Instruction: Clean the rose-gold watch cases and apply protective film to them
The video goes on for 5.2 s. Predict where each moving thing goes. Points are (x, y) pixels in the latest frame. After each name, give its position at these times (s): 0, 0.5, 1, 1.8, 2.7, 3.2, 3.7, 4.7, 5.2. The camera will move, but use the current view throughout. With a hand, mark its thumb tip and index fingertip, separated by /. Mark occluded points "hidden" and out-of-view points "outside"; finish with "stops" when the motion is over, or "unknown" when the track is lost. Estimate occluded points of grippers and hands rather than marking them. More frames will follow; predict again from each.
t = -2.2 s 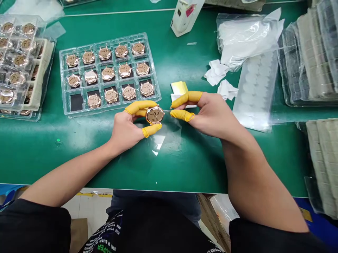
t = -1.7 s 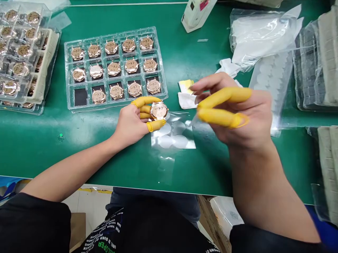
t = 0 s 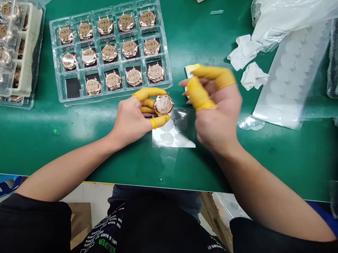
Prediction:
rose-gold watch case: (164, 105) (164, 105) (163, 105) (162, 107) (166, 107) (74, 93) (69, 88) stops
rose-gold watch case: (69, 60) (69, 60) (69, 60) (69, 60) (69, 60) (69, 60) (67, 64) (160, 103) (161, 101)
yellow and white scraper card: (192, 70) (192, 70) (204, 65) (176, 102) (200, 47) stops
small white wiping cloth: (188, 91) (221, 63) (217, 67) (212, 72) (212, 72) (212, 72) (212, 72) (205, 71) (167, 101)
small clear sheet of round protective films: (173, 129) (174, 130) (173, 130) (166, 133) (174, 125) (171, 140) (167, 141) (171, 123) (171, 124)
left hand: (168, 121)/(166, 96) (168, 122)/(166, 96) (168, 122)/(167, 97) (165, 123)/(166, 99) (168, 122)/(170, 97) (162, 123)/(156, 125) (162, 119)/(158, 120) (167, 118)/(163, 95) (166, 119)/(165, 94)
right hand: (189, 80)/(189, 79) (218, 74)/(233, 57) (187, 78)/(196, 70) (171, 109)/(170, 107) (175, 102)/(176, 78) (74, 84)/(75, 82) (75, 70)/(70, 60) (206, 70)/(217, 68) (165, 104)/(160, 100)

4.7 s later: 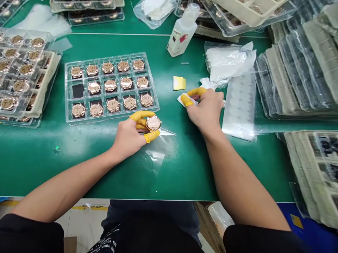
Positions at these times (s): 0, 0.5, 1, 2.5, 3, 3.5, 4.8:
small white wiping cloth: (185, 100) (158, 122) (154, 119) (157, 127) (153, 126) (176, 113) (176, 113)
small clear sheet of round protective films: (163, 139) (162, 140) hidden (164, 138) (163, 137) (165, 141) (168, 134)
left hand: (159, 135)/(155, 117) (158, 136)/(156, 117) (156, 132)/(151, 116) (159, 135)/(157, 116) (159, 136)/(157, 117) (161, 137)/(158, 118) (164, 140)/(157, 118)
right hand: (186, 99)/(193, 98) (156, 124)/(152, 121) (157, 117)/(153, 117) (158, 123)/(154, 123) (155, 125)/(151, 125) (168, 125)/(163, 114) (174, 109)/(176, 109)

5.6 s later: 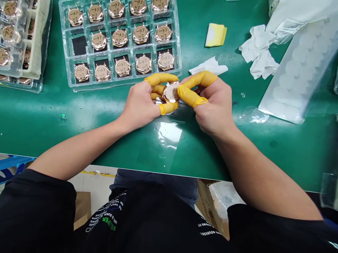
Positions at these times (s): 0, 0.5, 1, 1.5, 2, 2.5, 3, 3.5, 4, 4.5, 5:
rose-gold watch case: (172, 92) (172, 93) (171, 93) (172, 92) (172, 92) (172, 93) (171, 94) (170, 91) (171, 96) (166, 54) (76, 50)
rose-gold watch case: (99, 41) (99, 41) (99, 41) (99, 41) (99, 41) (99, 41) (99, 41) (99, 41) (99, 41) (99, 41) (105, 49)
yellow and white scraper card: (215, 35) (215, 35) (215, 35) (215, 35) (214, 33) (254, 34) (185, 98) (192, 86) (185, 101) (214, 64) (214, 64)
small clear sheet of round protective films: (177, 109) (175, 110) (176, 110) (180, 106) (178, 107) (180, 109) (175, 116) (176, 116) (177, 116) (181, 108) (178, 115)
left hand: (175, 108)/(176, 84) (174, 108)/(175, 84) (175, 107)/(176, 84) (173, 108)/(177, 83) (174, 108)/(177, 82) (174, 108)/(177, 84) (175, 110)/(177, 85) (175, 108)/(175, 83) (174, 111)/(176, 86) (178, 108)/(179, 86) (171, 112)/(169, 107)
right hand: (174, 88)/(178, 91) (174, 89)/(179, 93) (174, 87)/(178, 93) (208, 75)/(221, 56) (204, 51)/(209, 41) (207, 48)/(230, 34) (180, 98)/(185, 96) (187, 95)/(188, 90) (188, 98)/(181, 96) (164, 59)/(166, 41) (99, 50)/(103, 41)

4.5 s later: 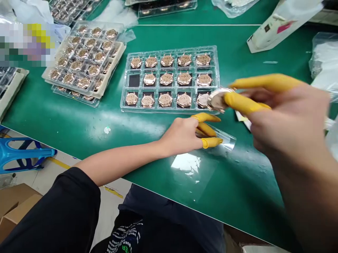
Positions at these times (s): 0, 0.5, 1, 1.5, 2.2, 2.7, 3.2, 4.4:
rose-gold watch case: (221, 99) (133, 80) stops
rose-gold watch case: (149, 79) (150, 80) (188, 81) (211, 136) (208, 130) (210, 127) (208, 130) (212, 130)
small white wiping cloth: (247, 124) (247, 124) (247, 124) (247, 124) (232, 136) (243, 133) (241, 131) (268, 122)
small clear sheet of round protective films: (222, 143) (217, 149) (218, 142) (224, 158) (219, 149) (221, 147) (212, 148) (224, 148)
left hand: (219, 143)/(221, 122) (209, 143)/(207, 139) (217, 140)/(219, 125) (219, 152)/(219, 128) (218, 146)/(217, 123) (218, 144)/(218, 121) (216, 144)/(219, 121) (222, 145)/(221, 121)
right hand: (217, 101)/(222, 90) (146, 80)/(153, 76) (183, 87)/(197, 70) (225, 143)/(223, 124) (244, 132)/(243, 129) (228, 128)/(224, 128) (221, 129)/(221, 129) (236, 134)/(238, 134)

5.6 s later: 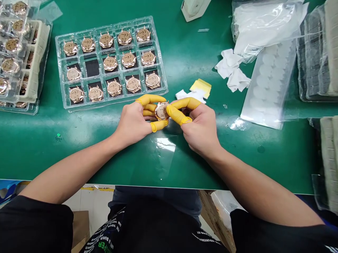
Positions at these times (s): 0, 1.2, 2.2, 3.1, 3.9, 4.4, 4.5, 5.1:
yellow and white scraper card: (201, 88) hidden (179, 108) (167, 117) (188, 80) (168, 109) (167, 112) (170, 112)
small clear sheet of round protective films: (169, 126) (175, 123) (169, 129) (165, 132) (172, 129) (167, 132) stops

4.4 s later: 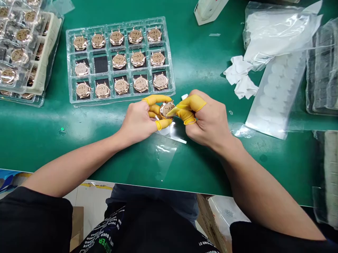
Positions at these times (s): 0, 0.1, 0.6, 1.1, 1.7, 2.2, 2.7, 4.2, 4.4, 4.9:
rose-gold watch case: (168, 109) (168, 108) (172, 108) (169, 110) (172, 114) (154, 99) (98, 66) stops
rose-gold watch case: (119, 61) (119, 61) (119, 61) (119, 61) (119, 61) (119, 61) (118, 64) (161, 113) stops
yellow and white scraper card: (175, 110) (174, 113) (177, 113) (181, 109) (202, 85) stops
small white wiping cloth: (185, 98) (185, 98) (185, 98) (185, 98) (185, 98) (185, 98) hidden (162, 110) (163, 113) (163, 109)
small clear sheet of round protective films: (172, 134) (169, 132) (170, 134) (175, 133) (176, 131) (176, 119) (178, 123) (170, 132) (170, 134) hidden
left hand: (170, 124)/(172, 102) (170, 124)/(172, 101) (169, 123)/(172, 108) (169, 125)/(173, 99) (171, 128)/(175, 100) (176, 121)/(164, 88) (176, 124)/(171, 99) (170, 127)/(171, 104) stops
right hand: (182, 112)/(185, 119) (181, 115)/(183, 120) (185, 116)/(182, 121) (177, 107)/(181, 114) (170, 112)/(179, 96) (147, 94)/(159, 80) (117, 64)/(118, 53) (172, 112)/(167, 111) (169, 114)/(164, 112) (169, 111)/(166, 110)

